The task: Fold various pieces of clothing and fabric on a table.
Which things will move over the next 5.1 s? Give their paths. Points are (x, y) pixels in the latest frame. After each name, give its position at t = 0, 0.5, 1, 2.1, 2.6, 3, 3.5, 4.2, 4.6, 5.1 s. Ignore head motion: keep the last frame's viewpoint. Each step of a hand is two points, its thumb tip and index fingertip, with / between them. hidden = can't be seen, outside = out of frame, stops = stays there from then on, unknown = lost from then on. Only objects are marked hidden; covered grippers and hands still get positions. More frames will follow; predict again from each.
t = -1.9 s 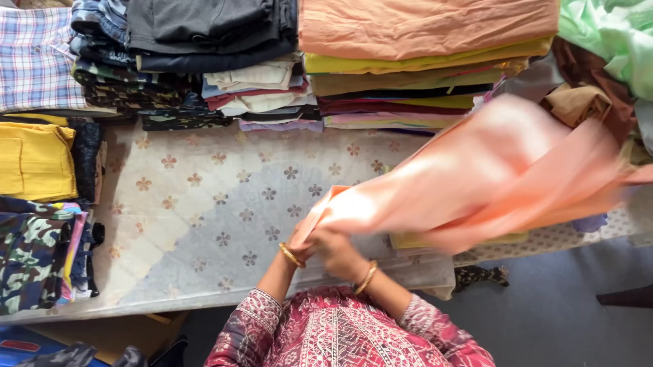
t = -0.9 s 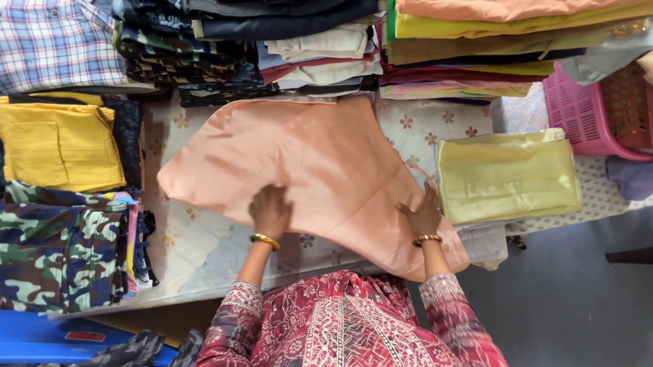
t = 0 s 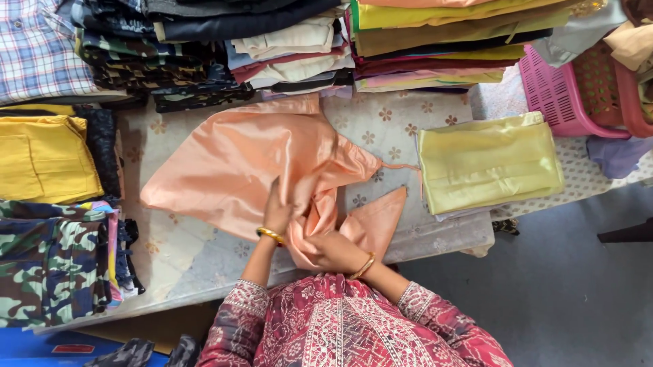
peach satin garment: (281, 173) (278, 195) (354, 162) (372, 213) (295, 185) (304, 183) (352, 166) (365, 172) (369, 163) (363, 164)
left hand: (290, 203)/(281, 174) (224, 224)/(216, 209) (340, 264)/(347, 257) (280, 203)/(289, 198) (201, 226)/(191, 213) (198, 228)/(194, 213) (255, 234)/(226, 208) (251, 224)/(241, 210) (267, 224)/(251, 211) (272, 238)/(262, 216)
right hand: (308, 257)/(309, 248) (338, 188)/(349, 179) (440, 87)/(441, 85) (346, 230)/(342, 219) (411, 239)/(421, 222) (458, 192)/(452, 187) (416, 184)/(425, 165) (295, 244)/(282, 237) (301, 250)/(276, 236) (295, 258)/(280, 243)

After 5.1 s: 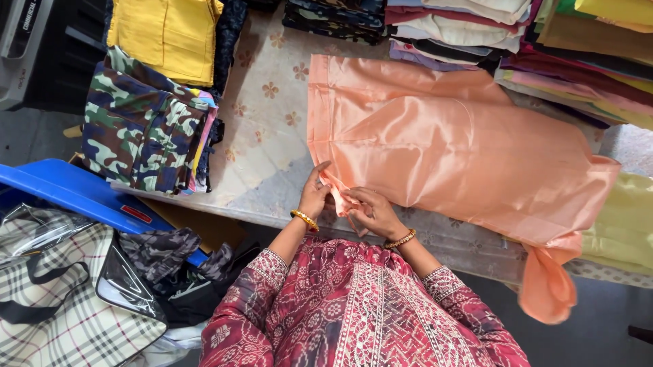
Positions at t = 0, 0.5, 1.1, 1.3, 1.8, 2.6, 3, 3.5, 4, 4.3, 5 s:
peach satin garment: (459, 153) (456, 153) (458, 167) (461, 167) (497, 175) (454, 165) (436, 167) (383, 156) (350, 165) (357, 168) (381, 152)
left hand: (330, 186)/(328, 162) (333, 175)/(317, 157) (327, 126)/(324, 115) (336, 125)/(336, 113) (351, 171)/(364, 162) (252, 123)/(254, 118) (204, 134)/(204, 126) (192, 133)/(194, 134) (178, 139)/(181, 138) (181, 141)/(183, 141) (195, 115)/(201, 122)
right hand: (352, 213)/(344, 193) (355, 208)/(345, 190) (346, 241)/(335, 239) (352, 229)/(341, 225) (384, 176)/(383, 171) (483, 201)/(493, 189) outside (491, 145)/(502, 110) (439, 224)/(438, 197) (442, 170)/(449, 134) (517, 188)/(545, 180)

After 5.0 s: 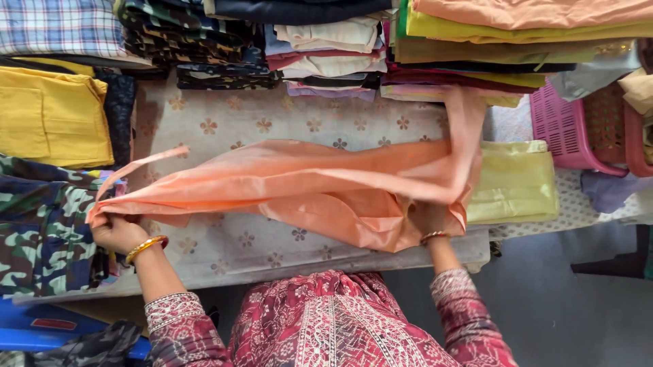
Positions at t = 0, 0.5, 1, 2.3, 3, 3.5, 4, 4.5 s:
peach satin garment: (306, 189) (309, 191) (299, 185) (293, 185) (372, 123) (356, 124) (352, 192) (404, 108)
left hand: (108, 203)/(116, 209) (91, 219)/(100, 221) (69, 211)/(69, 200) (62, 213)/(64, 212) (60, 110)/(81, 96) unknown
right hand: (430, 188)/(449, 174) (476, 185)/(471, 182) (397, 222)/(400, 195) (460, 173)/(459, 169) outside outside unknown

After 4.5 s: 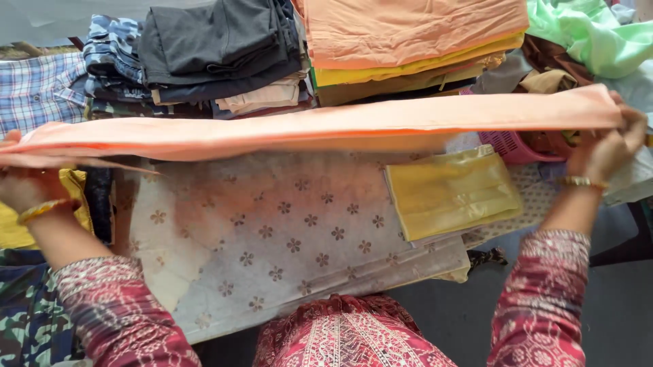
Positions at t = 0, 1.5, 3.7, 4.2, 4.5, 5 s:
peach satin garment: (316, 127) (303, 209) (320, 177) (309, 190) (300, 202) (294, 202)
left hand: (3, 153)/(29, 144) (132, 303)/(135, 295) (166, 246)/(148, 246) (166, 256)/(148, 263) (174, 258)/(152, 261) (174, 258)/(152, 245)
right hand: (607, 111)/(620, 108) (452, 152)/(455, 155) (431, 149)/(438, 155) (246, 256)/(235, 252) (204, 278)/(188, 263) (196, 272)/(173, 259)

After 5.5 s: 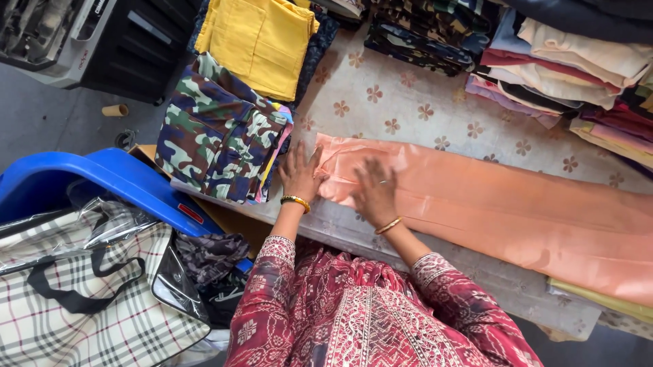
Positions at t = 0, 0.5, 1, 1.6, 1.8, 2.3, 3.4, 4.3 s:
peach satin garment: (490, 209) (487, 211) (449, 196) (502, 215) (499, 216) (495, 216) (499, 219) (502, 221)
left hand: (327, 177)/(321, 145) (319, 179)/(300, 155) (286, 170)/(280, 154) (413, 201)/(412, 177) (415, 224)/(417, 188) (392, 242)/(397, 241) (368, 191)/(370, 174) (336, 192)/(335, 168)
right hand: (352, 193)/(356, 166) (336, 194)/(339, 161) (405, 208)/(408, 188) (408, 202)/(404, 191) (405, 204)/(403, 198) (400, 197)/(400, 194) (354, 195)/(354, 190) (367, 180)/(366, 162)

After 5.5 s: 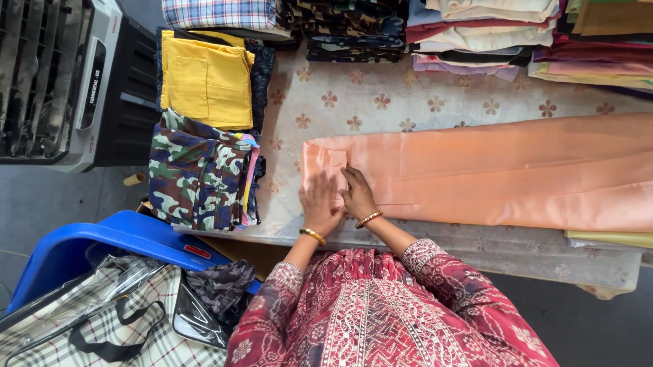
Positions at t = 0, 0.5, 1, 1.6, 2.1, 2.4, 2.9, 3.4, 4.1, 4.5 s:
peach satin garment: (480, 173) (476, 176) (462, 174) (441, 168) (431, 163) (445, 161) (469, 162) (472, 162) (418, 170) (401, 175)
left hand: (343, 209)/(330, 174) (318, 200)/(308, 185) (319, 200)/(309, 178) (302, 193)/(291, 178) (282, 198)/(272, 183) (304, 185)/(295, 174) (415, 195)/(406, 175) (361, 193)/(346, 180) (340, 186)/(325, 171) (426, 199)/(425, 173)
right hand: (343, 190)/(343, 168) (338, 192)/(339, 187) (338, 202)/(334, 188) (560, 161)/(554, 143) (548, 132)/(550, 128) (494, 154)/(499, 134) (405, 176)/(400, 180) (486, 166)/(493, 169) (454, 182)/(458, 176) (428, 187)/(437, 186)

